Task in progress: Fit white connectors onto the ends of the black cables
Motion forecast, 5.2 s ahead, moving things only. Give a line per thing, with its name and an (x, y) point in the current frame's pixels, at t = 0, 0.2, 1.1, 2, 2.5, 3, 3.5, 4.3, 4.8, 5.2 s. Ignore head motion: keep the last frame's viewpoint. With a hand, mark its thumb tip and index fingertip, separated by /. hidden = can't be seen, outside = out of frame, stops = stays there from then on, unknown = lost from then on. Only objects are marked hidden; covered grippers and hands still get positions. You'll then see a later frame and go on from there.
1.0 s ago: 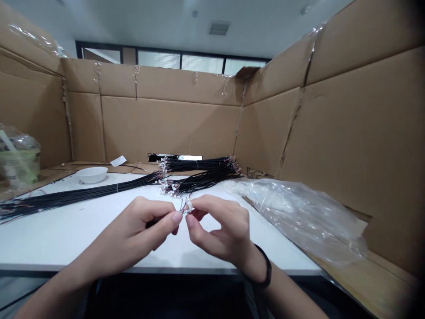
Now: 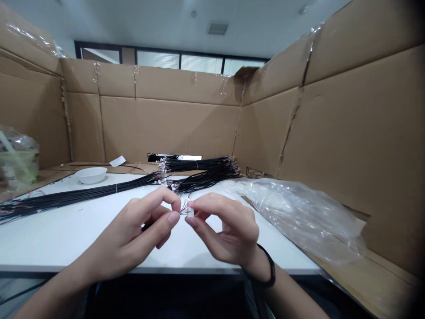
black cable with thin colored wires: (146, 227) (146, 227) (147, 226) (160, 233) (161, 235) (157, 233) (159, 234) (149, 239) (151, 237) (155, 235)
small white connector: (190, 212) (188, 213) (185, 214) (192, 218) (193, 221) (193, 218) (193, 221) stops
left hand: (174, 212)/(175, 220) (173, 213)/(176, 222) (177, 213)/(177, 226) (179, 224)/(179, 236) (181, 225)/(180, 237) (179, 222)/(180, 234) (180, 227)/(181, 237) (179, 227)/(188, 238) (179, 225)/(180, 236) (176, 225)/(185, 234)
right hand: (188, 217)/(187, 214) (188, 217)/(187, 217) (186, 217)/(181, 216) (196, 217)/(184, 211) (197, 218)/(183, 214) (198, 217)/(188, 213) (197, 219)/(187, 216) (192, 229)/(190, 227) (191, 230)/(188, 231) (191, 228)/(191, 232)

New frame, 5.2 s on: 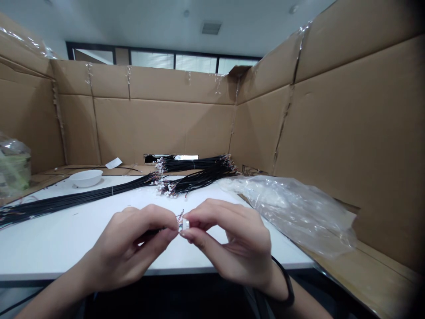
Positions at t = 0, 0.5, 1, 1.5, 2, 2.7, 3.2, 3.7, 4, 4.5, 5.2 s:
black cable with thin colored wires: (147, 237) (89, 257) (89, 255) (89, 255) (161, 236) (145, 244) (146, 246) (144, 246) (145, 246) (146, 247) (151, 246)
small white connector: (185, 224) (189, 225) (189, 232) (188, 234) (186, 229) (185, 232) (185, 234) (184, 236) stops
left hand: (169, 226)/(177, 234) (168, 233)/(187, 237) (169, 240)/(168, 269) (168, 240)/(169, 272) (167, 231)/(173, 230) (171, 227)/(175, 237) (166, 228)/(176, 240) (169, 229)/(174, 242) (166, 230)/(171, 242) (169, 230)/(174, 243) (163, 227)/(174, 244)
right hand: (183, 228)/(183, 232) (193, 229)/(184, 223) (194, 231)/(183, 226) (194, 231)/(181, 227) (185, 234)/(182, 230) (186, 236)/(184, 235) (186, 239)/(182, 239) (184, 240)/(182, 237) (185, 241)/(184, 238) (188, 241)/(185, 242) (187, 237)/(182, 235)

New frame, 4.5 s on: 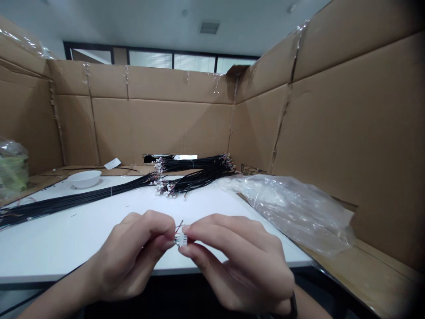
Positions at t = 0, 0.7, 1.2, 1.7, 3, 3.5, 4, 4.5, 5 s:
black cable with thin colored wires: (143, 248) (148, 248) (143, 243) (146, 240) stops
small white connector: (183, 239) (182, 239) (183, 230) (183, 224) (180, 226) (179, 224) stops
left hand: (167, 231)/(171, 244) (161, 228)/(171, 245) (163, 231)/(173, 233) (170, 227)/(178, 228) (173, 228)/(167, 240) (170, 231)/(169, 238) (164, 223)/(166, 231) (170, 228)/(168, 239) (171, 227)/(169, 231)
right hand: (186, 242)/(182, 243) (185, 238)/(180, 236) (184, 237)/(180, 228) (185, 227)/(178, 225) (178, 219)/(183, 236) (175, 214)/(181, 232) (176, 223)/(176, 236) (170, 223)/(184, 236) (174, 218)/(183, 235)

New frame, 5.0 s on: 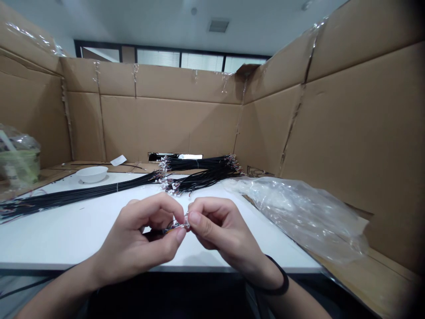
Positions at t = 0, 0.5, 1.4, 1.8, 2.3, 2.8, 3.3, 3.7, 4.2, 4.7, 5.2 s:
black cable with thin colored wires: (155, 233) (154, 234) (151, 234) (152, 233) (152, 230) (150, 230) (156, 223) (151, 225) stops
small white connector: (187, 220) (187, 221) (185, 221) (182, 221) (182, 219) (181, 218) (185, 209) (185, 211) (184, 211) (183, 210) (188, 207)
left hand: (180, 224)/(180, 228) (183, 227)/(176, 232) (175, 224)/(172, 233) (173, 228)/(169, 237) (174, 222)/(171, 231) (175, 221)/(174, 230) (175, 214)/(181, 223) (176, 215)/(180, 216) (176, 208)/(174, 220) (177, 209)/(177, 219) (179, 208)/(178, 230)
right hand: (186, 215)/(193, 233) (187, 213)/(191, 231) (179, 219)/(189, 232) (178, 215)/(191, 234) (179, 214)/(190, 232) (176, 215)/(187, 229) (186, 203)/(188, 223) (187, 199)/(191, 224) (185, 211)/(186, 226) (183, 206)/(186, 223) (188, 196)/(194, 220)

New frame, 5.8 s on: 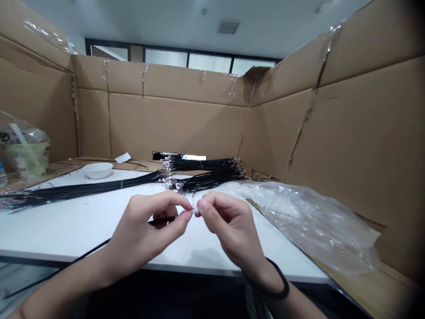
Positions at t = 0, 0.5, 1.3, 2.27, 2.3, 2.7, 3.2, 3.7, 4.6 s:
black cable with thin colored wires: (160, 221) (159, 219) (162, 224) (168, 228) (168, 228) (164, 220) (164, 233) (159, 224) (156, 214)
left hand: (185, 209)/(190, 212) (188, 207)/(187, 218) (188, 211)/(187, 230) (185, 212)/(188, 226) (185, 212)/(189, 225) (184, 213)/(188, 221) (182, 216)/(189, 223) (183, 213)/(188, 223) (180, 205)/(187, 202)
right hand: (198, 199)/(203, 222) (196, 203)/(198, 221) (196, 195)/(201, 218) (192, 207)/(194, 223) (192, 205)/(194, 222) (195, 199)/(200, 221) (192, 207)/(194, 223) (194, 199)/(201, 219) (198, 212)/(189, 209)

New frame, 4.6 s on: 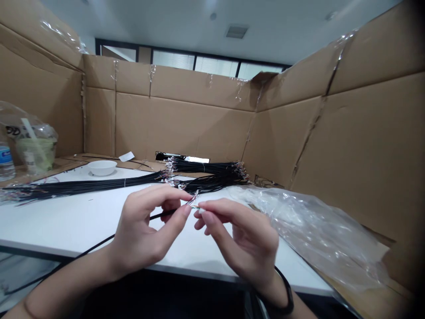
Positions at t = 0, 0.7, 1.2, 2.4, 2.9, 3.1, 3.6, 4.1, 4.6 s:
black cable with thin colored wires: (161, 214) (168, 224) (166, 222) (161, 222) (163, 224) (164, 224) (165, 225) (164, 225) (169, 217)
small white connector: (201, 211) (204, 214) (201, 214) (205, 214) (202, 210) (202, 213) (202, 220) (202, 223) (202, 212)
left hand: (186, 207)/(193, 204) (191, 215)/(204, 220) (191, 213)/(195, 217) (188, 206)/(198, 206) (198, 210)/(202, 221) (197, 212)/(200, 222) (193, 224)/(190, 236) (192, 224)/(192, 237) (189, 209)/(193, 211)
right hand: (203, 214)/(195, 211) (201, 213)/(200, 215) (199, 213)/(199, 215) (203, 216)/(200, 207) (199, 214)/(198, 206) (198, 212)/(203, 208) (203, 211)/(207, 209) (204, 215)/(206, 212) (204, 205)/(205, 204)

